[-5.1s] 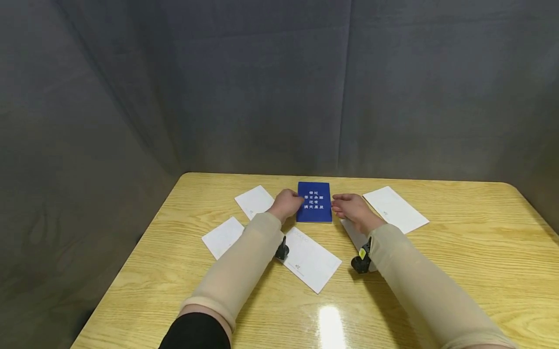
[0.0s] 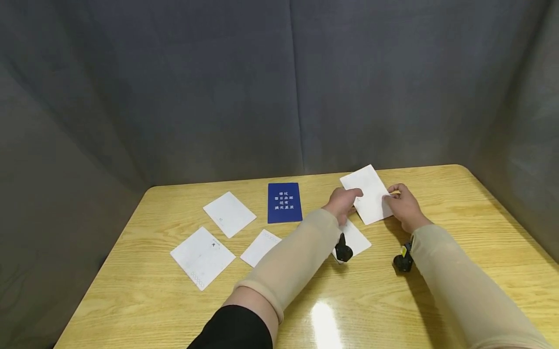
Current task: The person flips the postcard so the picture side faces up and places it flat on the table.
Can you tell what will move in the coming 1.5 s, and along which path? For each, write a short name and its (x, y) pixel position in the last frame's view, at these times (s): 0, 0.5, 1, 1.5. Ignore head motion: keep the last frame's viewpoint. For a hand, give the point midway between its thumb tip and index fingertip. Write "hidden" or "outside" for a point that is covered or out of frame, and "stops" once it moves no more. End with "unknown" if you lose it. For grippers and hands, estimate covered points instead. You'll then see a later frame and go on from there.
postcard with two large characters on blue: (368, 194) (365, 193) (365, 191) (364, 181)
left hand: (355, 192) (348, 193) (343, 188) (343, 184)
right hand: (380, 193) (378, 189) (376, 187) (376, 180)

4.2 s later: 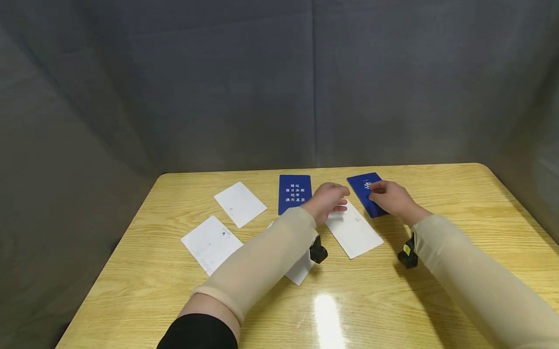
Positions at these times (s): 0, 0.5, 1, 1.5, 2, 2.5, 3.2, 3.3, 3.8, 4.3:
postcard with red front and white back: (352, 229) (352, 229) (352, 229) (352, 229) (351, 230) (349, 230) (347, 228) (346, 228) (349, 224) (347, 217)
left hand: (346, 190) (343, 202) (337, 219) (333, 221) (326, 217) (326, 216) (323, 215) (323, 214) (326, 214) (326, 209)
right hand: (366, 191) (358, 199) (357, 206) (360, 211) stops

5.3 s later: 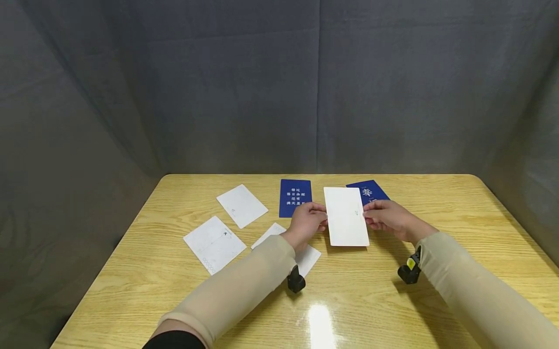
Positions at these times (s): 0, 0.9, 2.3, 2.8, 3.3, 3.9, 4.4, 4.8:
postcard with red front and white back: (346, 216) hidden (344, 228) stops
white postcard with small printed logo: (273, 236) (273, 236) (273, 236) (273, 236) (273, 236) (273, 236) (273, 236) (266, 252)
left hand: (326, 211) (329, 206) (338, 227) (339, 229) (314, 223) (281, 225) (269, 229) (274, 226)
right hand: (358, 210) (363, 200) (357, 224) (358, 225) (339, 230) (312, 247) (305, 257) (306, 260)

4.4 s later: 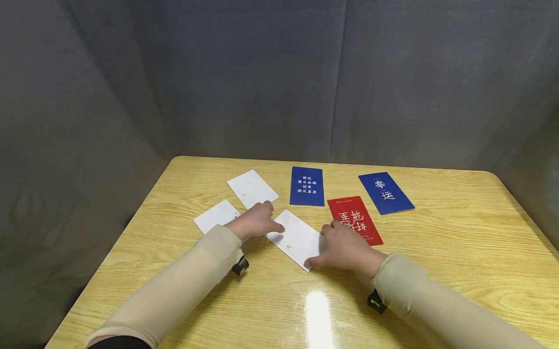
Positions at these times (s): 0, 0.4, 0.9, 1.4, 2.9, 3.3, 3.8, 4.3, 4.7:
white postcard with small printed logo: (295, 239) (296, 241) (301, 238) (297, 235) (301, 222) (305, 221) (306, 219) (306, 214) (305, 212)
left hand: (279, 217) (284, 214) (279, 217) (273, 216) (273, 214) (276, 213) (275, 212) (275, 208) (274, 206)
right hand: (314, 247) (315, 249) (313, 245) (315, 235) (330, 219) (332, 217) stops

